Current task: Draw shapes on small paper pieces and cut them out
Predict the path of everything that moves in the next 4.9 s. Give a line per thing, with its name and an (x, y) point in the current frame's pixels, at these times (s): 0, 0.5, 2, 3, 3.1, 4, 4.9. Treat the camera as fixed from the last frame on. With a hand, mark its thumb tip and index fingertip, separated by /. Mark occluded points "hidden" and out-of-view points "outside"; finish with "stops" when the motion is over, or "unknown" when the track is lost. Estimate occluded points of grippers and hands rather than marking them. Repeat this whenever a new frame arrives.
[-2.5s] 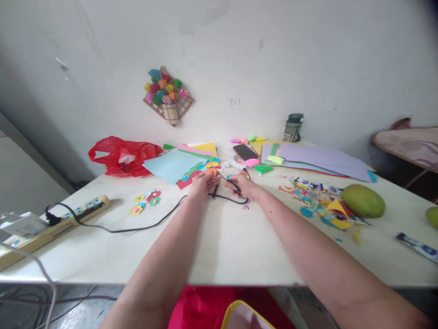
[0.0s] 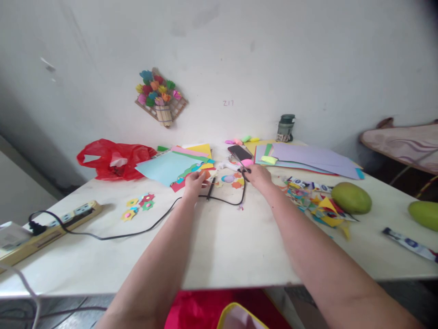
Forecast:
black-handled scissors: (244, 169) (250, 178) hidden (255, 178) stops
small orange paper piece: (205, 175) hidden (208, 179) (212, 178) (212, 178) (211, 177) (217, 179)
pale yellow paper flower template: (218, 183) (218, 183) (218, 183) hidden hidden (215, 174) (219, 177)
right hand: (241, 172)/(245, 171) (251, 178)/(253, 176) (244, 169)/(245, 171) (225, 177)/(224, 180) (224, 174)/(224, 176) (225, 172)/(222, 171) (220, 177)/(222, 178)

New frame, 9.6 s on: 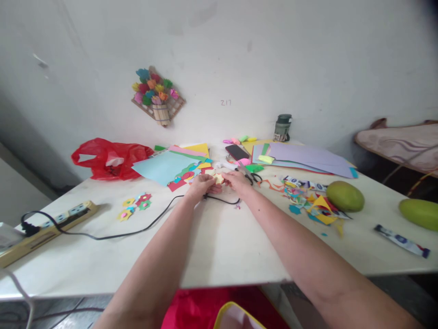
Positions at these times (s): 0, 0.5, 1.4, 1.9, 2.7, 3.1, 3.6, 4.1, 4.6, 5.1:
left hand: (219, 179)/(215, 182) (220, 178)/(215, 182) (219, 177)/(216, 181) (211, 179)/(212, 175) stops
right hand: (221, 173)/(223, 180) (224, 176)/(224, 175) (222, 179)/(223, 182) (222, 184)/(222, 187) (222, 183)/(221, 185) (222, 183)/(223, 184) (226, 185)/(222, 184) (227, 185)/(224, 185) (227, 185)/(223, 185) (223, 186)/(219, 182)

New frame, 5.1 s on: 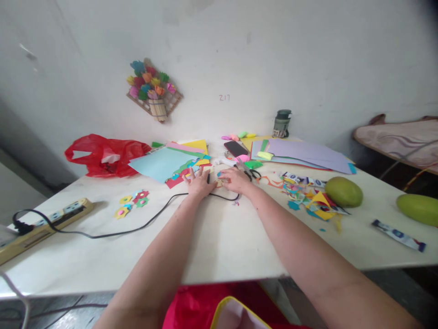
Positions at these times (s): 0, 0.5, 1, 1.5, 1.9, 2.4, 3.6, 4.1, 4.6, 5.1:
left hand: (217, 182)/(209, 171) (215, 185)/(209, 173) (216, 186)/(210, 174) (215, 188)/(210, 174) (215, 188)/(211, 176) (215, 188)/(212, 177) (216, 188)/(212, 177) (217, 187)/(212, 177) (218, 185)/(215, 177) (221, 184)/(218, 181)

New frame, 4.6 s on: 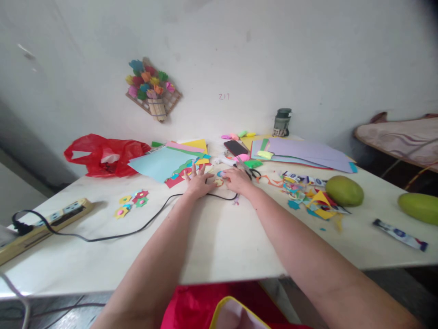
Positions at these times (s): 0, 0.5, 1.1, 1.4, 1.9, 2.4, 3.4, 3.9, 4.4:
black pen: hidden hidden hidden hidden hidden hidden (205, 177) (210, 177) (237, 161)
left hand: (218, 184)/(214, 177) (220, 184)/(218, 180) (220, 184)/(217, 180) (220, 184)/(217, 180) (221, 184)/(216, 177) (220, 184)/(215, 176) (202, 185)/(201, 175) (210, 177)/(207, 170) (219, 189)/(220, 181)
right hand: (226, 180)/(220, 179) (227, 180)/(221, 180) (228, 180)/(220, 181) (228, 179)/(221, 181) (228, 179)/(220, 180) (226, 179)/(219, 180) (226, 182)/(218, 184) (223, 173)/(218, 164) (229, 162)/(229, 167)

